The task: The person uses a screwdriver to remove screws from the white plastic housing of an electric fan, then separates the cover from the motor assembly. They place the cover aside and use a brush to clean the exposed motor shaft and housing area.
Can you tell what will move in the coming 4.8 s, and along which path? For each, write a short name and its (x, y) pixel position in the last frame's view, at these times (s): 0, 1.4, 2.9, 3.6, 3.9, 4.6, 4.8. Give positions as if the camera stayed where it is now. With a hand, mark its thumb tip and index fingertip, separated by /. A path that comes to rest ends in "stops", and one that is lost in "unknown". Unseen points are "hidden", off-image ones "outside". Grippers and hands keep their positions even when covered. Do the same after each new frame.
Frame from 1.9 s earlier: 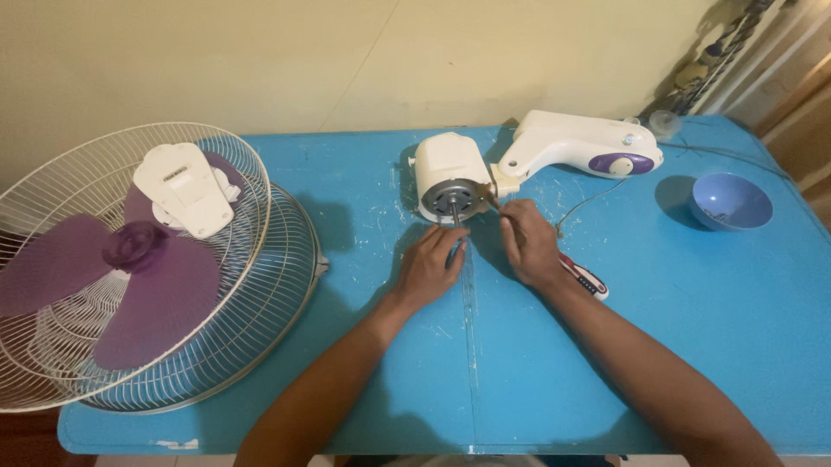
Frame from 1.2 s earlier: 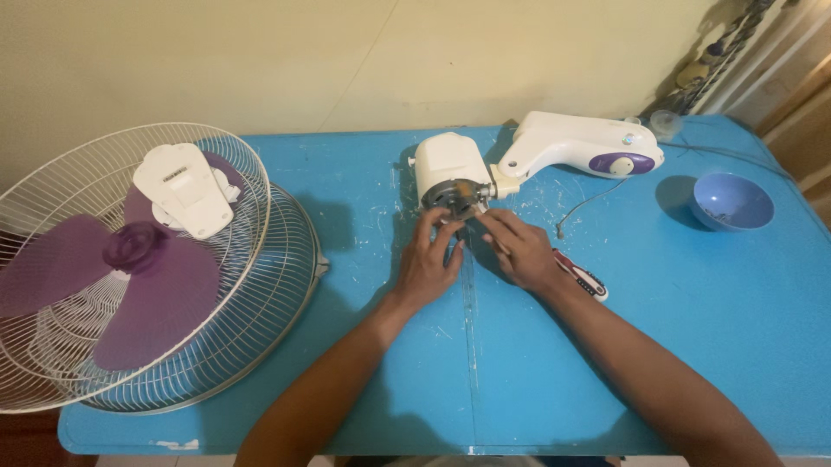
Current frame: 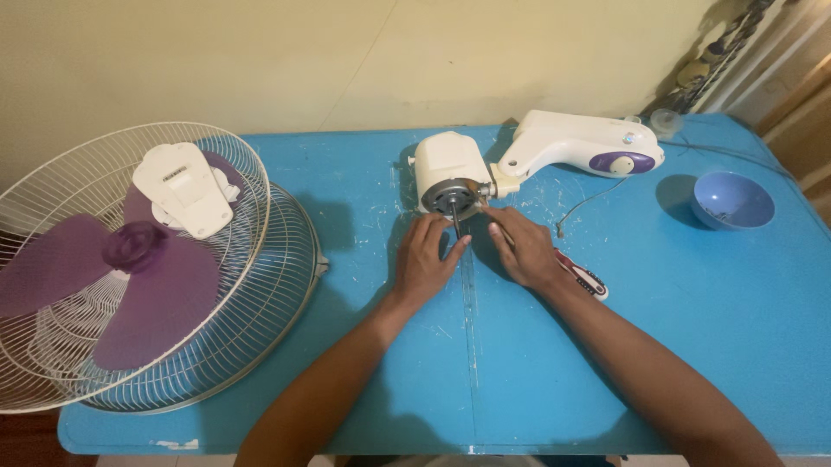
small wooden-handled brush: (487, 215) (486, 216) (480, 227) (480, 223) (469, 240) (453, 235) (447, 234)
left hand: (468, 239)/(451, 220) (467, 244)/(459, 230) (461, 243)/(450, 217) (456, 246)/(447, 241) (446, 236)/(443, 233) (448, 230)/(446, 230) (450, 234)/(442, 247)
right hand: (493, 226)/(486, 207) (490, 228)/(484, 208) (480, 239)/(475, 229) (484, 232)/(480, 224) (473, 251)/(466, 234) (468, 255)/(472, 246) (469, 260)/(462, 249)

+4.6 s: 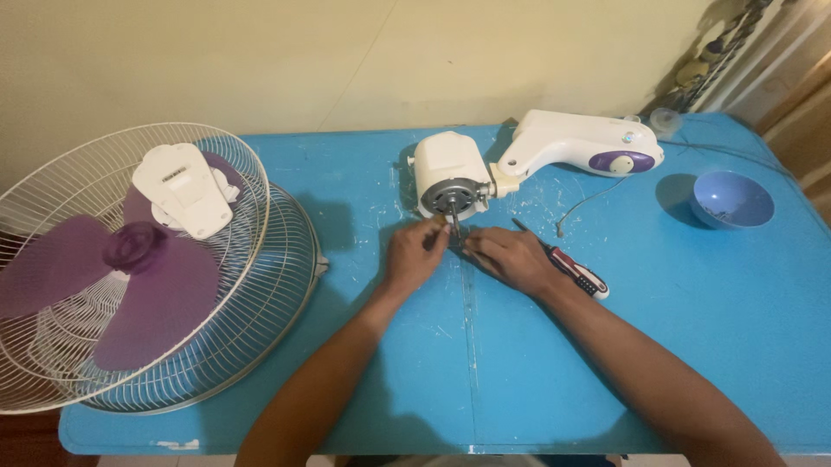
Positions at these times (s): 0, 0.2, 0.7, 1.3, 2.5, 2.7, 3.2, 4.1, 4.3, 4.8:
small wooden-handled brush: (453, 235) (447, 233) (440, 245) (439, 231) (426, 214) (433, 206) (433, 212) (433, 208) (437, 211) (440, 213)
left hand: (448, 230)/(446, 229) (450, 233)/(442, 246) (443, 232)/(437, 246) (443, 234)/(437, 240) (427, 221)/(427, 205) (432, 224)/(429, 194) (430, 232)/(433, 206) (429, 229)/(430, 202) (432, 235)/(436, 205) (435, 236)/(438, 209)
right hand: (468, 255)/(473, 245) (469, 260)/(462, 248) (472, 256)/(466, 246) (473, 256)/(468, 248) (474, 255)/(467, 246) (474, 255)/(467, 246) (475, 255)/(468, 247) (479, 246)/(472, 225) (476, 256)/(461, 232) (477, 258)/(463, 238)

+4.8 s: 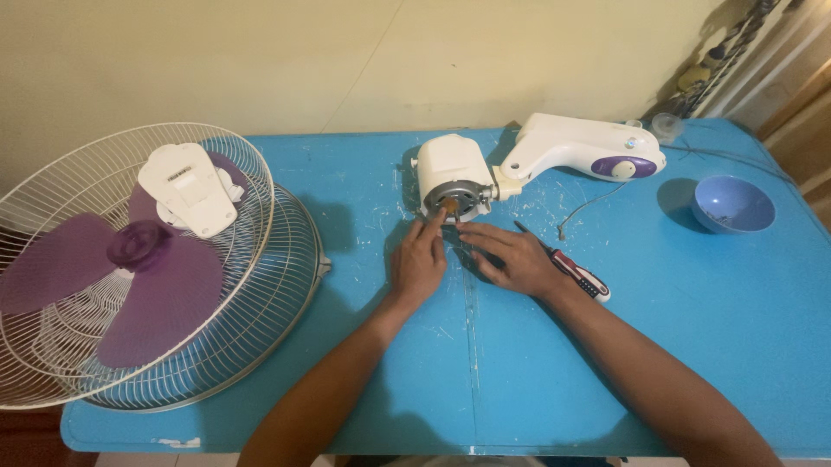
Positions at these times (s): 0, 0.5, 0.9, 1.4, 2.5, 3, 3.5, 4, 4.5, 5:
small wooden-handled brush: (441, 214) (440, 212) (442, 214) (442, 213) (478, 229) (486, 232) (484, 230) (505, 214) (491, 218) (494, 218)
white fan motor assembly with arm: (523, 162) (523, 162) (523, 162) (523, 162) (523, 162) (523, 165) (523, 178) (518, 187) stops
left hand: (437, 236)/(440, 210) (435, 234)/(436, 207) (436, 236)/(440, 208) (435, 237)/(439, 207) (467, 250)/(462, 231) (459, 240)/(453, 230) (422, 219)/(420, 211) (439, 225)/(427, 202) (454, 244)/(448, 203) (455, 243)/(449, 209)
right hand: (478, 259)/(465, 239) (476, 259)/(465, 241) (476, 259)/(464, 237) (475, 262)/(461, 235) (480, 257)/(464, 220) (481, 242)/(483, 217) (479, 244)/(477, 228) (503, 220)/(499, 203) (486, 234)/(483, 218) (487, 230)/(486, 212)

